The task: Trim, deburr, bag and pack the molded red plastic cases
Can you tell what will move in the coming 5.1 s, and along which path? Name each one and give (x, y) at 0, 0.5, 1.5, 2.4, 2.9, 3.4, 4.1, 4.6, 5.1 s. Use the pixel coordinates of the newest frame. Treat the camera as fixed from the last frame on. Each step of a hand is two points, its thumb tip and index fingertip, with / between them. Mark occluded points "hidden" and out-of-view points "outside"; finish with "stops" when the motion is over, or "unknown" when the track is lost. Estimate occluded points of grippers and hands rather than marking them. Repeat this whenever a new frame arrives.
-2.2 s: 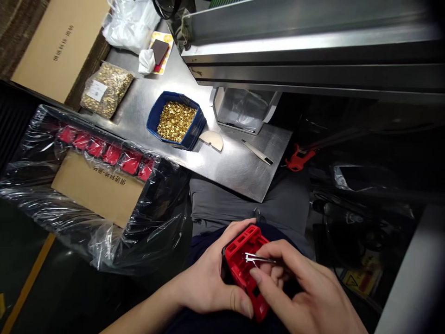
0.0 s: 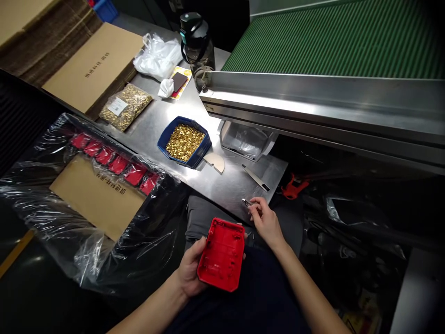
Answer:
red and black plastic case: (222, 254) (219, 247) (222, 248) (209, 215) (194, 223) (211, 222) (232, 272) (218, 281) (215, 284)
small metal clippers: (247, 203) (238, 194) stops
beige half-round deburring pad: (216, 162) (216, 162) (216, 162) (216, 162) (210, 160) (244, 205) (245, 218) (243, 294) (234, 296)
left hand: (205, 236)/(235, 232) (202, 236)/(228, 232) (209, 246)/(218, 215) (190, 209)/(219, 201) (175, 235)/(194, 209) (218, 244)/(203, 207) (225, 240)/(243, 232) (210, 235)/(231, 239) (213, 241)/(231, 246)
right hand: (252, 206)/(249, 203) (245, 197)/(244, 195) (246, 249)/(238, 241) (227, 225)/(217, 227) (209, 165)/(212, 159) (241, 201)/(234, 199) (246, 216)/(243, 215) (258, 311)/(244, 299) (248, 313)/(238, 311)

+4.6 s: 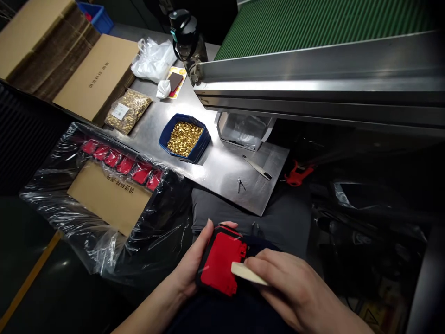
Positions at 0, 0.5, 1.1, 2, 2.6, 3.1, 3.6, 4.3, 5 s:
beige half-round deburring pad: (248, 274) (239, 280) (235, 288) (234, 288) (226, 278) (229, 272) (237, 266) (235, 267) (234, 275)
left hand: (213, 220)/(234, 225) (217, 226)/(235, 232) (220, 227)/(239, 235) (225, 227)/(241, 237) (224, 226)/(240, 238) (220, 227)/(236, 237) (221, 228)/(237, 239) (223, 227)/(240, 240) (223, 224)/(241, 240)
right hand: (262, 287)/(247, 276) (254, 291)/(244, 290) (254, 297)/(236, 290) (257, 301)/(242, 293) (250, 296)/(240, 288) (246, 288)/(241, 283) (251, 286)/(246, 285) (251, 286)/(248, 286) (249, 288)/(247, 292)

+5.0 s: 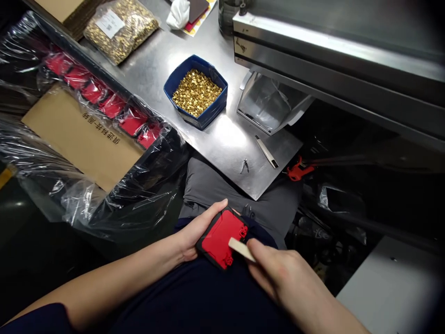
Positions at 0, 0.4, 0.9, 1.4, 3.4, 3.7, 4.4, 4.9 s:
red and black plastic case: (224, 238) (226, 235) (223, 239) (207, 207) (174, 219) (187, 218) (173, 225) (241, 244)
beige half-round deburring pad: (242, 250) (230, 245) (291, 207) (218, 137) stops
orange air blow gun: (300, 171) (300, 171) (300, 171) (300, 171) (217, 222) (225, 205) (251, 240) (294, 225)
left hand: (228, 199)/(242, 217) (224, 198)/(239, 215) (221, 197)/(237, 209) (195, 184)/(209, 178) (164, 205)/(175, 191) (188, 238)/(191, 190) (165, 197)/(190, 198) (220, 276)/(266, 204)
right hand: (245, 261)/(244, 264) (245, 258)/(241, 257) (282, 206)/(285, 213) (243, 143)/(246, 141) (223, 229)/(232, 229) (231, 215)/(244, 217) (259, 246)/(264, 249) (296, 242)/(302, 240)

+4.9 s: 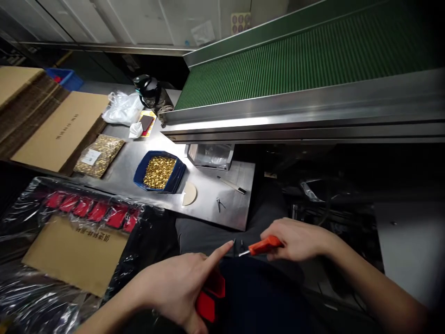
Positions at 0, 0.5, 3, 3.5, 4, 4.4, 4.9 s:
red and black plastic case: (211, 294) (196, 253) (210, 204) stops
orange air blow gun: (266, 246) (273, 197) (268, 183) stops
small clear plastic bag: hidden hidden (197, 198) (227, 235) (245, 249) (228, 248) (198, 260)
left hand: outside/(228, 241) (191, 231)/(203, 229) (182, 196)/(188, 184) (214, 241)/(212, 237) (232, 254)/(222, 256) (214, 236)/(209, 241) (186, 270)/(177, 275)
right hand: (273, 263)/(279, 257) (280, 196)/(272, 187) (193, 179)/(192, 187) (237, 238)/(235, 234) (247, 248)/(256, 255) (248, 249)/(252, 259) (211, 221)/(204, 204)

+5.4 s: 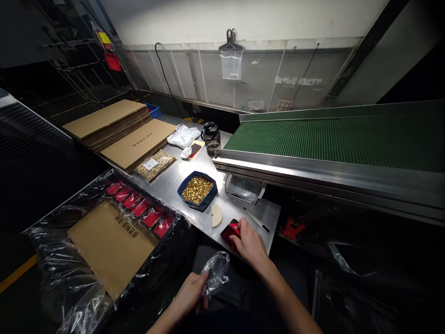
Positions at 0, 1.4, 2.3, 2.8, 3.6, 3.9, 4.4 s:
red and black plastic case: (232, 235) (245, 285) (241, 287) (236, 284) (243, 302) (243, 311) (238, 295)
small clear plastic bag: (216, 273) (239, 285) (235, 295) (237, 295) (241, 316) (244, 317) (240, 300)
left hand: (208, 266)/(205, 305) (238, 265)/(236, 276) (242, 272)/(243, 254) (235, 267)/(232, 261) (250, 328)/(246, 277) (245, 286)/(246, 279) (240, 271)/(239, 267)
right hand: (234, 236)/(238, 227) (251, 301)/(248, 288) (258, 263)/(244, 272) (250, 286)/(246, 291) (254, 313)/(257, 327) (267, 312)/(263, 311) (259, 309)/(258, 312)

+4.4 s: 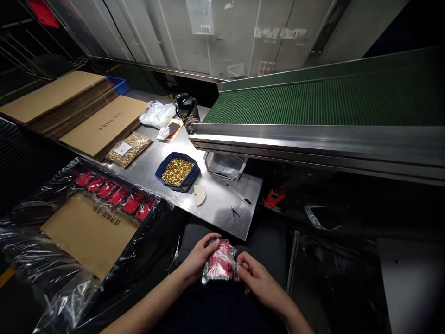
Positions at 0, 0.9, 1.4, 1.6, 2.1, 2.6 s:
red and black plastic case: (220, 261) (211, 277) (209, 286) (219, 290) (231, 299) (242, 267)
small clear plastic bag: (220, 264) (208, 280) (212, 281) (220, 282) (234, 310) (240, 265)
left hand: (220, 241)/(221, 237) (227, 238)/(232, 257) (228, 253)/(230, 265) (220, 259)/(236, 269) outside (218, 272)/(227, 277)
right hand: (236, 269)/(236, 271) (222, 271)/(225, 281) (230, 254)/(231, 260) (237, 248)/(240, 256) (249, 273)/(240, 265) (259, 264)/(252, 257)

